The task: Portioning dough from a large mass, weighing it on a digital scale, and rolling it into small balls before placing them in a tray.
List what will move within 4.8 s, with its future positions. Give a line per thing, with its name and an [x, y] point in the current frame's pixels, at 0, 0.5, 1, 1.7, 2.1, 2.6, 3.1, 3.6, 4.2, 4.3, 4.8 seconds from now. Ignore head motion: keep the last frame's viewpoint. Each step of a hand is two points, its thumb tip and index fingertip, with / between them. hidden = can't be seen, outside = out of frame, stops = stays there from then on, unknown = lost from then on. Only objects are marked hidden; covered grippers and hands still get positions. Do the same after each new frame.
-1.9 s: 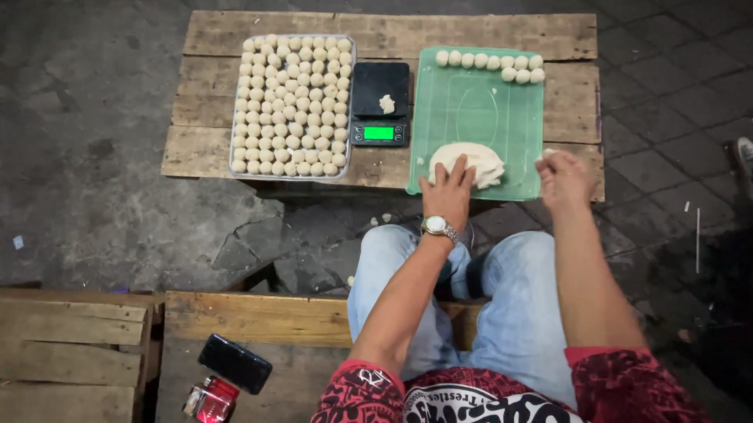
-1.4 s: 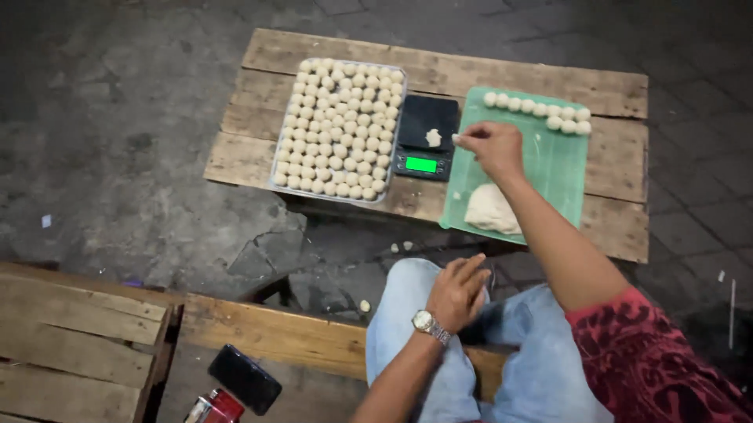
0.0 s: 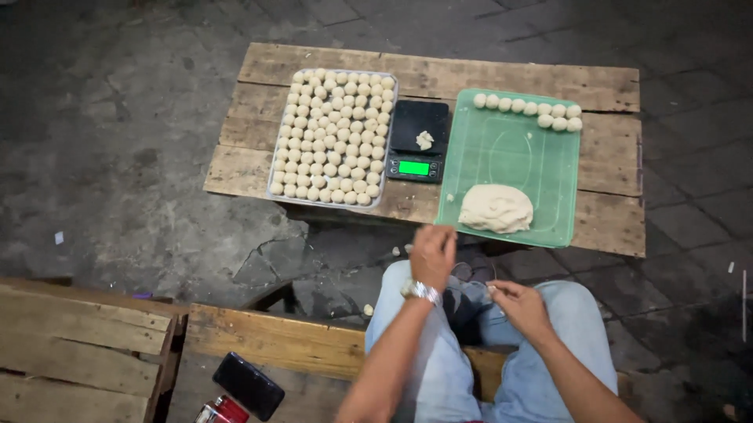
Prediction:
small dough piece: [425, 141] [423, 132] [462, 183] [486, 315] [486, 316] [483, 309] [484, 322] [484, 317] [481, 307] stops
left hand: [453, 235]/[454, 234] [433, 156]/[427, 134] [463, 188]/[464, 188] [479, 309]/[479, 306] [487, 329]/[489, 319] [475, 313]/[476, 339] [487, 326]/[495, 331] [485, 326]/[486, 306] [482, 311]/[479, 302] stops
right hand: [492, 290]/[490, 283] [487, 287]/[486, 280] [501, 289]/[501, 272] [493, 325]/[495, 315] [492, 328]/[496, 306] [499, 333]/[494, 319] [494, 333]/[499, 320] [495, 328]/[497, 310] [504, 322]/[513, 295] [503, 325]/[506, 307] [496, 323]/[500, 308]

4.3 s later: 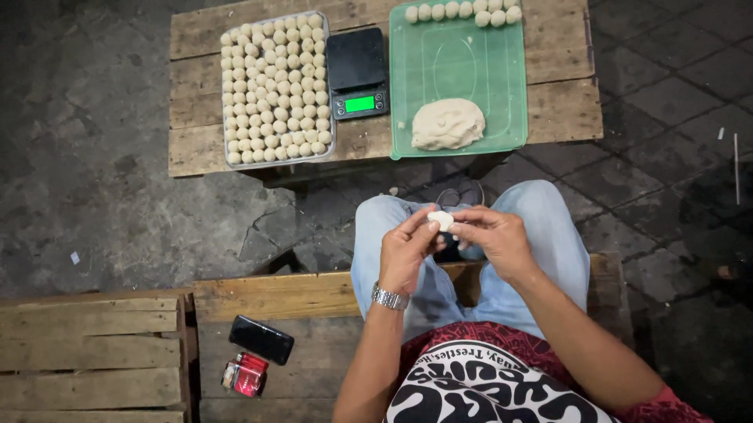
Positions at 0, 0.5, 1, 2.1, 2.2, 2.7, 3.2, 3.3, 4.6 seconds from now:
small dough piece: [440, 220] [439, 219] [435, 228] [436, 209] [435, 213] [433, 199] [438, 214] [436, 215] hidden
left hand: [436, 223]/[434, 210] [432, 221]/[430, 213] [425, 220]/[435, 221] [425, 211]/[429, 202] [427, 214]/[435, 210] [437, 204]/[437, 206] [429, 217]/[441, 218] [429, 217]/[438, 219] [381, 199]/[414, 181]
right hand: [453, 229]/[455, 213] [445, 229]/[449, 216] [439, 238]/[441, 202] [443, 217]/[447, 202] [440, 223]/[444, 207] [443, 206]/[440, 197] [446, 217]/[448, 203] [446, 215]/[447, 205] [379, 290]/[361, 252]

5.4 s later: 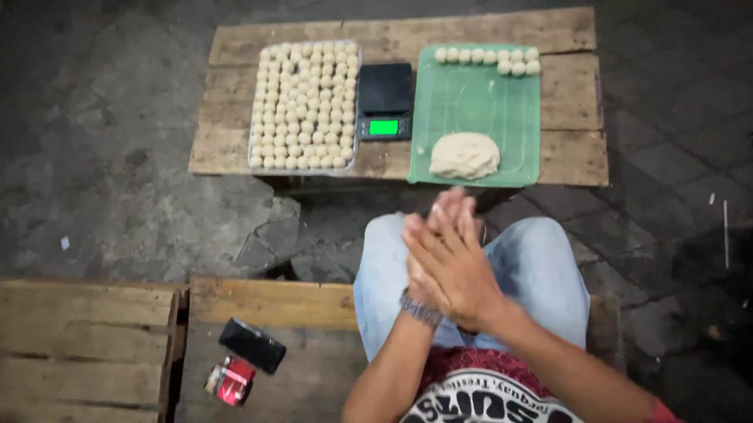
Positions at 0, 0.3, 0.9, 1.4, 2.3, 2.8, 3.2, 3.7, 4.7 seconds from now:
small dough piece: hidden hidden hidden [446, 159] [488, 66] stops
small dough piece: hidden hidden hidden hidden hidden hidden hidden [489, 167] [504, 159]
left hand: [414, 209]/[437, 190] [420, 216]/[446, 199] [435, 237]/[455, 223] [461, 160]/[450, 150] [489, 75]/[490, 52] [478, 177]/[490, 138] [474, 167]/[490, 148] [478, 163]/[492, 144] [477, 171]/[485, 152]
right hand: [415, 274]/[403, 232] [414, 273]/[405, 225] [423, 235]/[419, 189] [496, 203]/[500, 199] [504, 190]/[506, 191] [500, 174]/[518, 149] [495, 170]/[492, 155] [492, 167]/[496, 159] [507, 163]/[511, 153]

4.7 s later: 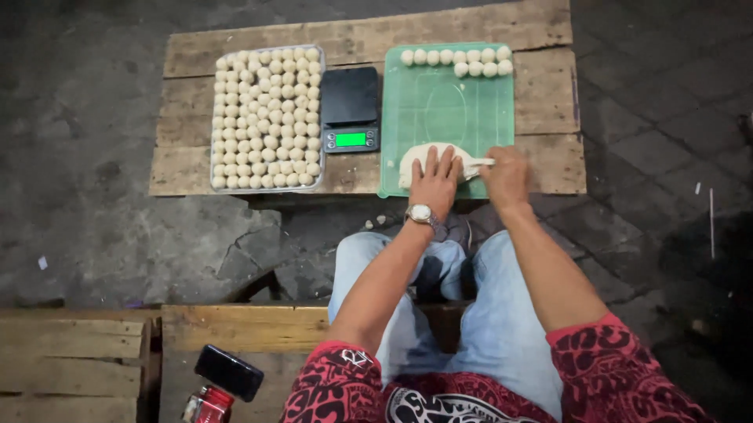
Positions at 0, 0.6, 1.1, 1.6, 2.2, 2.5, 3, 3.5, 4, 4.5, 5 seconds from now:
small dough piece: [480, 163] [478, 172] [471, 188] [463, 195] [357, 106] [352, 94] [355, 94] [355, 94] [355, 94] [359, 91] [438, 246]
left hand: [452, 179]/[459, 158] [444, 182]/[459, 156] [449, 180]/[458, 154] [466, 203]/[460, 191] [354, 109]/[351, 106] [349, 97]/[337, 81] [349, 117]/[350, 130] [429, 245]/[431, 247] [366, 144]/[363, 142] [363, 98]/[354, 93] [441, 256]/[433, 240]
right hand: [483, 168]/[487, 157] [476, 182]/[485, 157] [464, 201]/[474, 186] [464, 203]/[476, 189] [479, 227]/[478, 220] [477, 227]/[476, 220] [479, 224]/[478, 217] [472, 226]/[472, 219] [475, 225]/[473, 218] [473, 225]/[472, 217] [450, 244]/[452, 229]

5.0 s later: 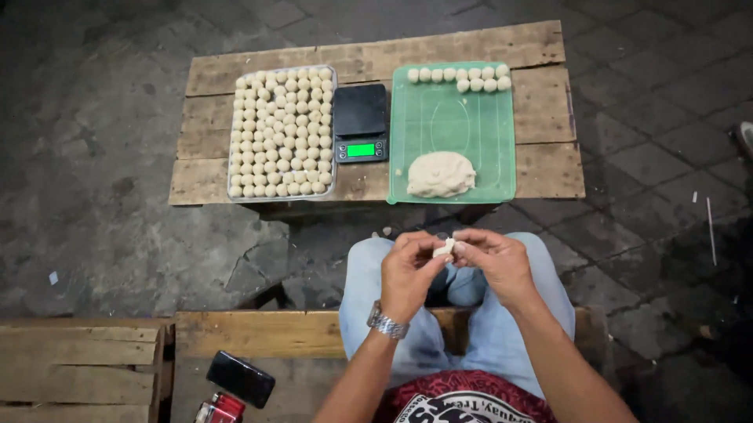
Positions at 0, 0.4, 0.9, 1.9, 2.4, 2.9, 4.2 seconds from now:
small dough piece: [445, 248] [429, 270] [427, 267] hidden hidden hidden [414, 277]
left hand: [448, 257]/[440, 243] [419, 263]/[424, 265] [423, 274]/[424, 262] [399, 244]/[421, 225] [390, 281]/[452, 245] [379, 319]/[363, 273] [397, 250]/[422, 237]
right hand: [456, 247]/[457, 233] [440, 270]/[440, 263] [437, 274]/[433, 268] [399, 284]/[390, 243] [384, 327]/[370, 277] [367, 329]/[356, 283] [415, 294]/[418, 260]

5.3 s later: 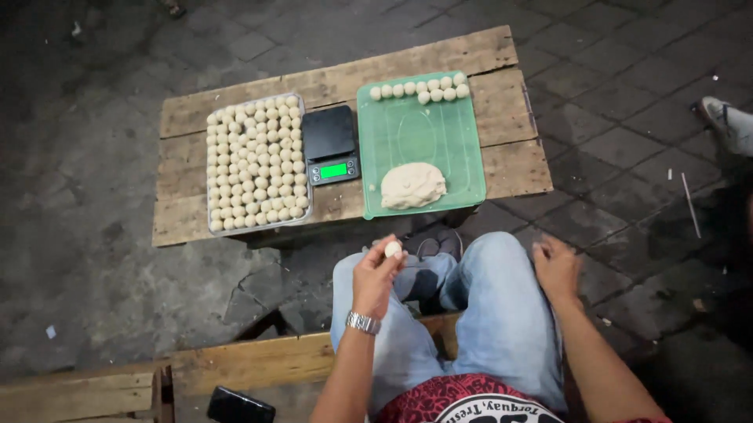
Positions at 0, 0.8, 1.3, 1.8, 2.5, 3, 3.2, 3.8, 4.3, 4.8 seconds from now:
small dough piece: [393, 249] [410, 102] stops
left hand: [402, 254]/[394, 238] [409, 110]/[406, 98] [406, 109]/[401, 97] [434, 199]/[423, 160] [422, 202]/[429, 167] [425, 199]/[427, 167] stops
right hand: [536, 246]/[543, 238] [544, 259]/[547, 267] [543, 260]/[546, 270] [543, 259]/[548, 257] [440, 181]/[431, 162] [439, 193]/[443, 180] [443, 177]/[453, 164] [447, 201]/[446, 196] [445, 197]/[444, 183] [448, 203]/[447, 191]

